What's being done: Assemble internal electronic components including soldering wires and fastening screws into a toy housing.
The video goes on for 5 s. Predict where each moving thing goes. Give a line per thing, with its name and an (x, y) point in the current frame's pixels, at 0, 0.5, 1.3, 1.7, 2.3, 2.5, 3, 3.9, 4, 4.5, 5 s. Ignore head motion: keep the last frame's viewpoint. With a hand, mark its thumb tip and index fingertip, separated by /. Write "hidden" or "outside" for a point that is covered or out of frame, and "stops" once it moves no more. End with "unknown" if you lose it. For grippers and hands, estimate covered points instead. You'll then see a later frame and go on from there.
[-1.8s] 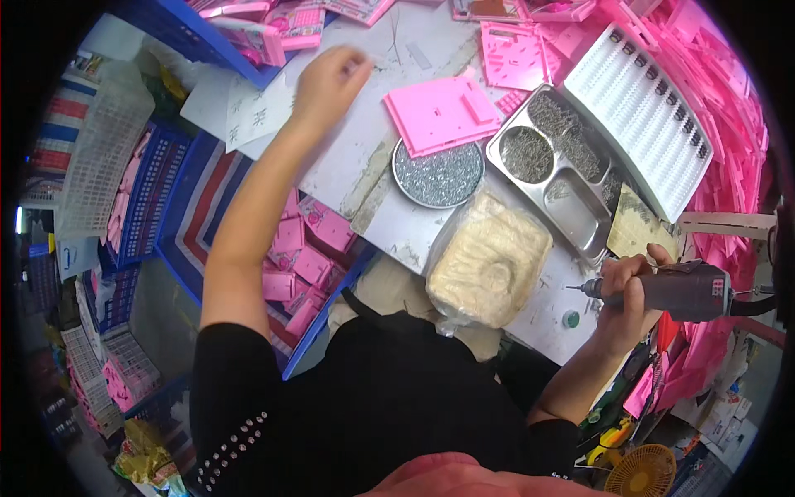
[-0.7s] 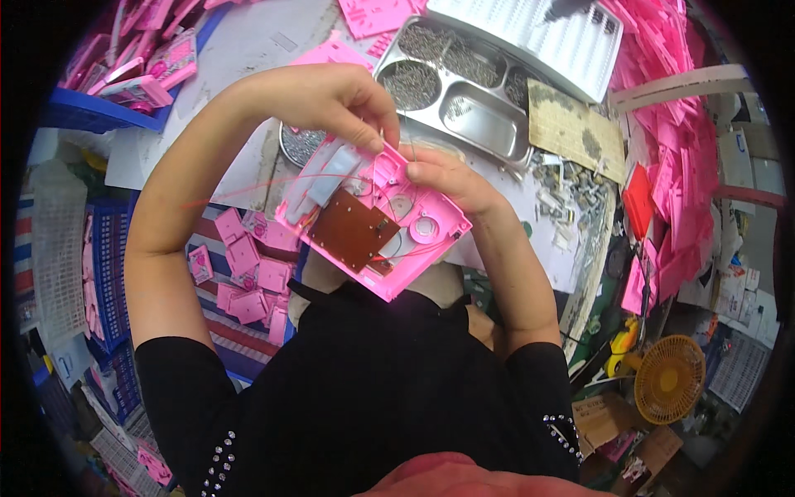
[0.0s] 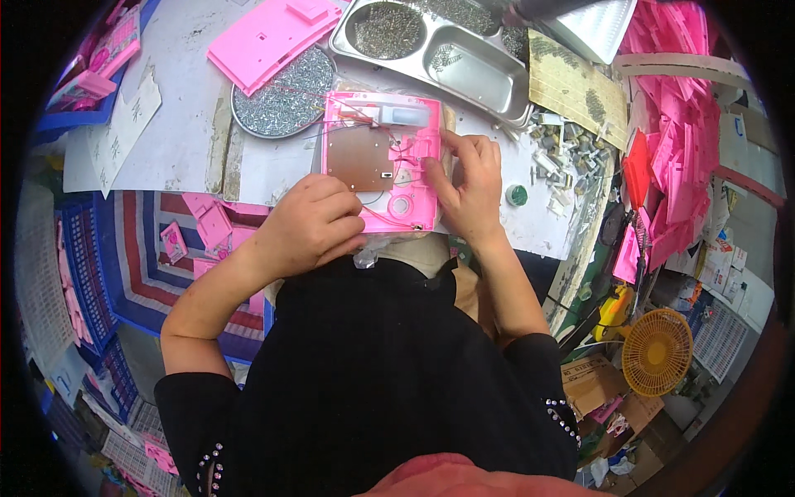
left hand: (358, 239)/(355, 226) (363, 231)/(355, 219) (307, 215)/(299, 215) (335, 272)/(332, 264) (329, 231)/(328, 218) (329, 232)/(329, 217) (332, 231)/(329, 216) (335, 232)/(333, 219) (335, 232)/(333, 218) (332, 232)/(332, 218) (327, 235)/(327, 222)
right hand: (428, 162)/(442, 136) (398, 154)/(409, 147) (363, 235)/(354, 200) (338, 233)/(343, 220) (424, 154)/(424, 142) (425, 153)/(421, 142) (427, 154)/(424, 143) (424, 166)/(416, 148) (428, 166)/(418, 148) (437, 157)/(418, 148) (557, 115)/(550, 102)

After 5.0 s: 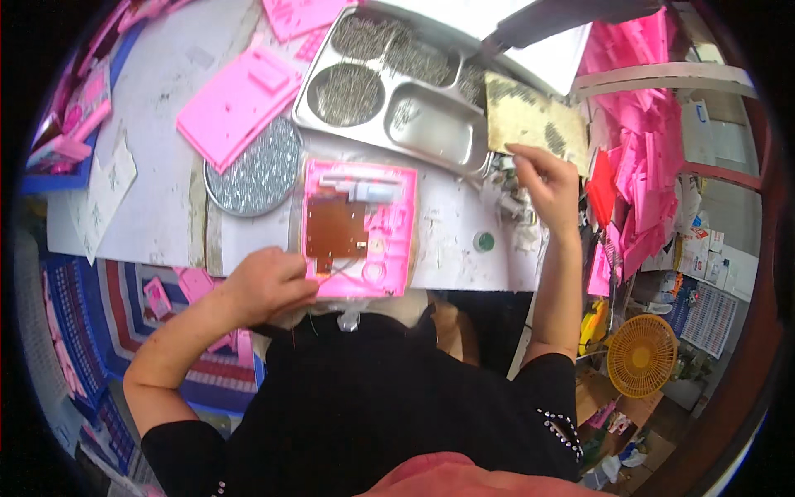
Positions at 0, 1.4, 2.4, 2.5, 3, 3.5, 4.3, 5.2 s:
white plastic latch: hidden hidden (515, 207) (514, 205) (516, 189) (506, 207) (496, 194) (414, 250)
left hand: (309, 300)/(308, 290) (305, 293)/(307, 279) (306, 290)/(308, 275) (304, 289)/(306, 274) (402, 124)/(391, 111) (424, 89)/(421, 80) (440, 132)/(440, 123) (371, 232)/(376, 229)
right hand: (517, 160)/(509, 148) (397, 267)/(395, 259) (531, 230)/(532, 220) (522, 217)/(526, 207) (516, 198)/(517, 183) (501, 216)/(502, 204) (491, 193)/(487, 198) (418, 265)/(423, 243)

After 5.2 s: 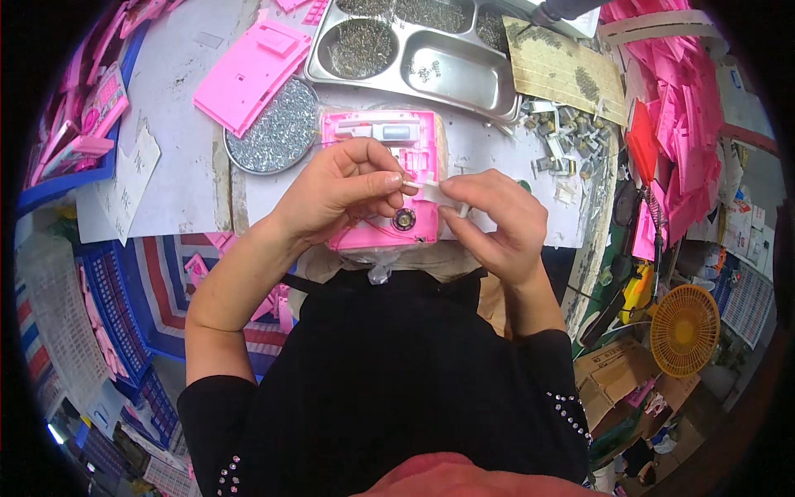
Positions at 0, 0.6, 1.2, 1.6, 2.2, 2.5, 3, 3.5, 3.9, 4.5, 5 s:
white plastic latch: (437, 194) (506, 180) (501, 177) (511, 180) (506, 186) (509, 188) (506, 186) (422, 194) (417, 192) stops
small metal coil spring: (411, 186) (481, 169) (469, 164) (481, 166) (473, 172) (476, 173) (473, 174) (400, 192) (397, 190) (399, 192) hidden
left hand: (391, 177)/(396, 174) (387, 186)/(382, 181) (405, 167)/(392, 166) (408, 172)/(397, 169) (404, 155)/(394, 157) (415, 180)/(411, 172) (412, 183)/(406, 176) (386, 180)/(382, 172) (389, 179)/(386, 173) stops
right hand: (445, 211)/(446, 185) (511, 192)/(501, 165) (505, 188)/(499, 163) (514, 192)/(510, 167) (511, 198)/(506, 171) (513, 201)/(508, 174) (509, 202)/(506, 174) (442, 206)/(435, 190) (438, 200)/(427, 186) stops

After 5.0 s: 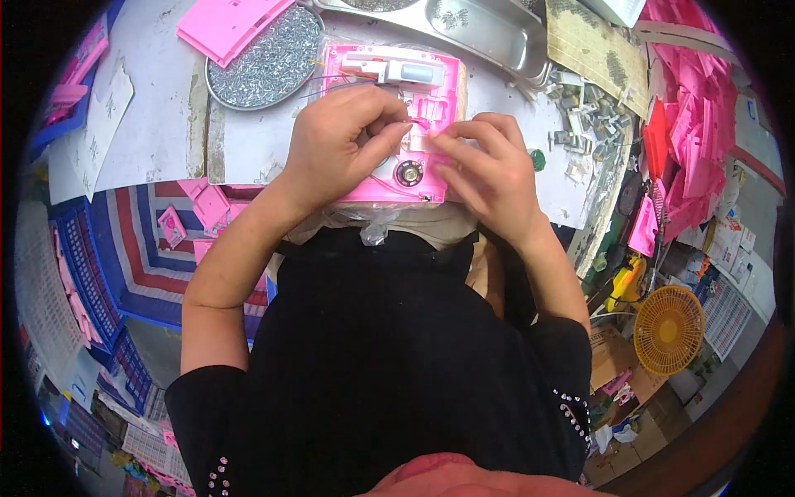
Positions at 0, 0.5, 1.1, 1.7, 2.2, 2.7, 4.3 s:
small grey metal solenoid: hidden hidden (577, 126) (541, 171) (583, 173) (549, 160) (460, 176)
left hand: (397, 127)/(397, 119) (392, 170)/(423, 147) (388, 168)/(414, 147) (548, 178)/(508, 174) (577, 45)/(563, 36) (569, 39)/(556, 31) (428, 184)/(434, 166)
right hand: (448, 162)/(437, 136) (590, 146)/(592, 140) (571, 128)/(578, 121) (534, 189)/(549, 168) (592, 187)/(589, 187) (539, 176)/(550, 149) (445, 191)/(461, 154)

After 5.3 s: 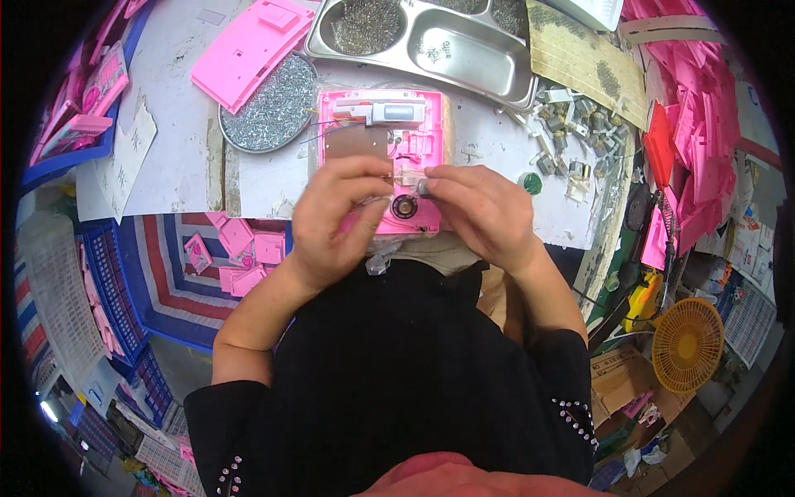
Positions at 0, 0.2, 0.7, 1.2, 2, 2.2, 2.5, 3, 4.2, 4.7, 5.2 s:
small grey metal solenoid: (425, 188) (466, 150) (431, 174) (423, 187) (425, 173) (467, 139) (429, 141) (430, 144) (419, 143) hidden hidden
left hand: (379, 192)/(379, 178) (346, 153)/(344, 136) (409, 188)/(402, 175) (404, 200)/(404, 188) (391, 194)/(385, 183) (349, 160)/(336, 138) (343, 139)/(337, 107) (344, 143)/(341, 126) (368, 162)/(370, 130) (411, 142)/(422, 131) (407, 142)/(408, 132)
right hand: (443, 200)/(437, 177) (471, 169)/(469, 142) (438, 186)/(440, 165) (437, 196)/(436, 176) (439, 182)/(438, 156) (461, 159)/(466, 128) (437, 152)/(437, 132) (439, 153)/(437, 135) (414, 141)/(409, 130) (429, 148)/(433, 137) (426, 143)/(429, 127)

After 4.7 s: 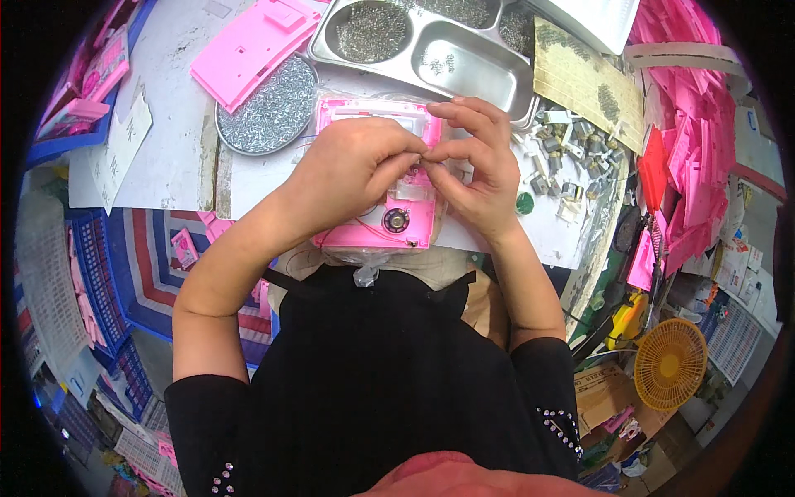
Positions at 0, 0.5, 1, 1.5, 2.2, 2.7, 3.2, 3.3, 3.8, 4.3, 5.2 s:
black-handled soldering iron: (655, 283) (655, 283) (655, 283) (655, 283) (659, 315) (521, 239) (515, 231) (516, 231) (522, 233) (528, 232) (517, 222)
left hand: (408, 156)/(419, 146) (404, 156)/(405, 146) (399, 161)/(402, 153) (399, 163)/(403, 154) (408, 166)/(407, 159) (406, 165)/(406, 160) (405, 167)/(405, 159) (405, 167)/(406, 156) stops
right hand: (425, 163)/(430, 152) (423, 158)/(427, 142) (414, 169)/(424, 157) (573, 210)/(578, 198) (656, 345)/(653, 337) (489, 237)/(509, 223) (481, 232)/(499, 218) (478, 231)/(498, 215) (490, 232)/(510, 217) (495, 231)/(516, 215) (477, 219)/(496, 207)

